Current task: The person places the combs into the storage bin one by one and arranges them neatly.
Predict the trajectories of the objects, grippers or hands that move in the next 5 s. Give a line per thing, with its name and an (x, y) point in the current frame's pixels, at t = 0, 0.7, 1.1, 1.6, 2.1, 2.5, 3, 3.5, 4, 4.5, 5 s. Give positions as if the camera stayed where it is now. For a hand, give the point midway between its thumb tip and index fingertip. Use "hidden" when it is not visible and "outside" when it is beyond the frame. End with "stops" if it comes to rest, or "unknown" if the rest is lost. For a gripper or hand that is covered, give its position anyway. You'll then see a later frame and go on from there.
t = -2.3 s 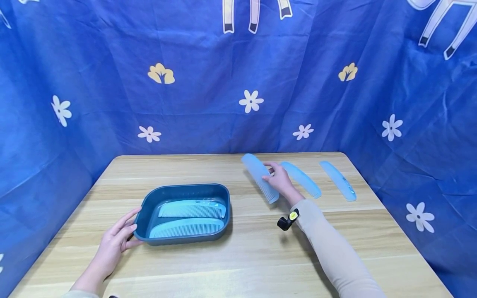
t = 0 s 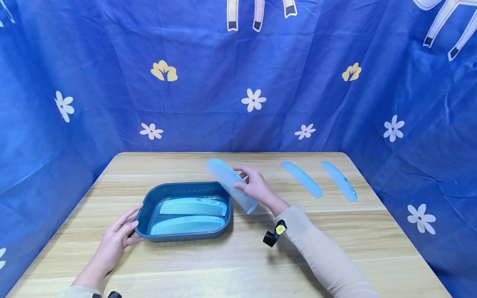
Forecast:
light blue plastic comb: (232, 185) (219, 190) (211, 192) (200, 193) (194, 205) (190, 210) (189, 216) (186, 225) stops
right hand: (220, 177) (206, 183) (199, 184) (188, 187) (181, 199) (177, 206) (179, 211) (180, 213) (185, 203) (193, 195) (202, 184)

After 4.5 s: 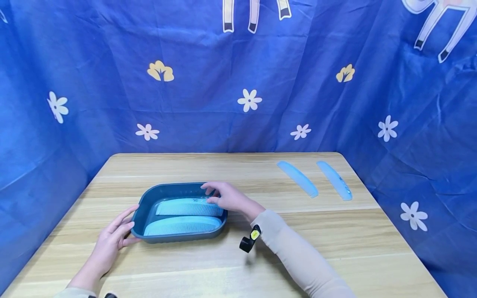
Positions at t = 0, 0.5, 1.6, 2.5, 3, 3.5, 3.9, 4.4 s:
right hand: (190, 195) (199, 184) (223, 178) (243, 183) (252, 183) (263, 180) (272, 175) (284, 171)

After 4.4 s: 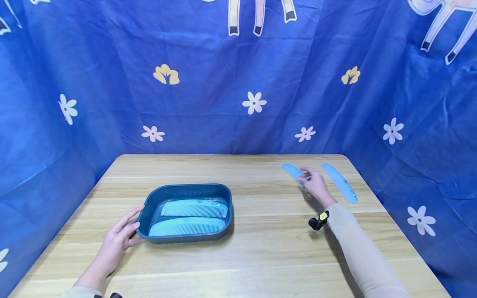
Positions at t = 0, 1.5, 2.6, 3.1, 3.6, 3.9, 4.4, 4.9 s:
light blue plastic comb: (303, 180) (302, 179) (301, 178) (300, 179) (296, 179) (293, 179) (287, 180) (282, 178)
right hand: (288, 173) (293, 178) (292, 172) (291, 172) (288, 172) (284, 173) (279, 174) (274, 172)

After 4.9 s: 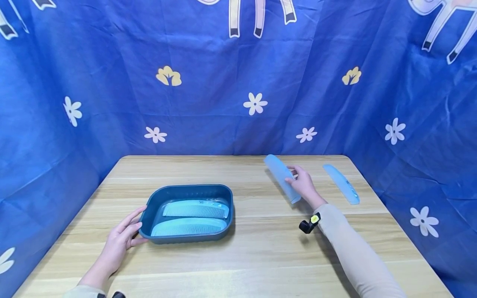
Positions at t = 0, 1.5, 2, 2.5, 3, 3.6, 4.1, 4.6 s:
light blue plastic comb: (283, 178) (263, 181) (252, 182) (242, 185) (227, 186) (211, 191) (201, 191) (196, 198)
right hand: (275, 173) (252, 176) (242, 177) (231, 180) (217, 182) (200, 185) (190, 187) (184, 194)

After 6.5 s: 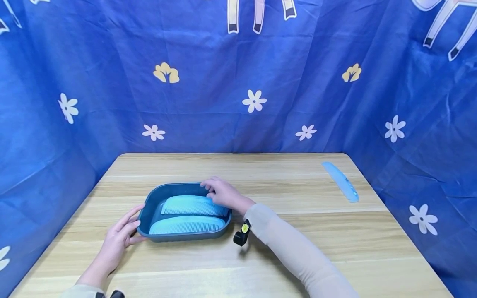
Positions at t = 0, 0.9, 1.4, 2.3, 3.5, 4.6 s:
right hand: (190, 191) (197, 184) (204, 179) (219, 179) (251, 186) (276, 181)

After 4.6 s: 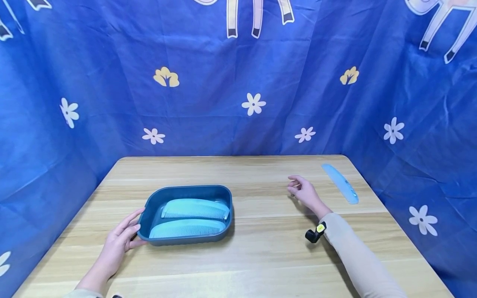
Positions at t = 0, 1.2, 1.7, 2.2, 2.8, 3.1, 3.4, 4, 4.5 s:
right hand: (276, 183) (303, 181) (319, 178) (332, 178) (334, 182) (332, 183) (332, 183) (333, 181) (331, 177)

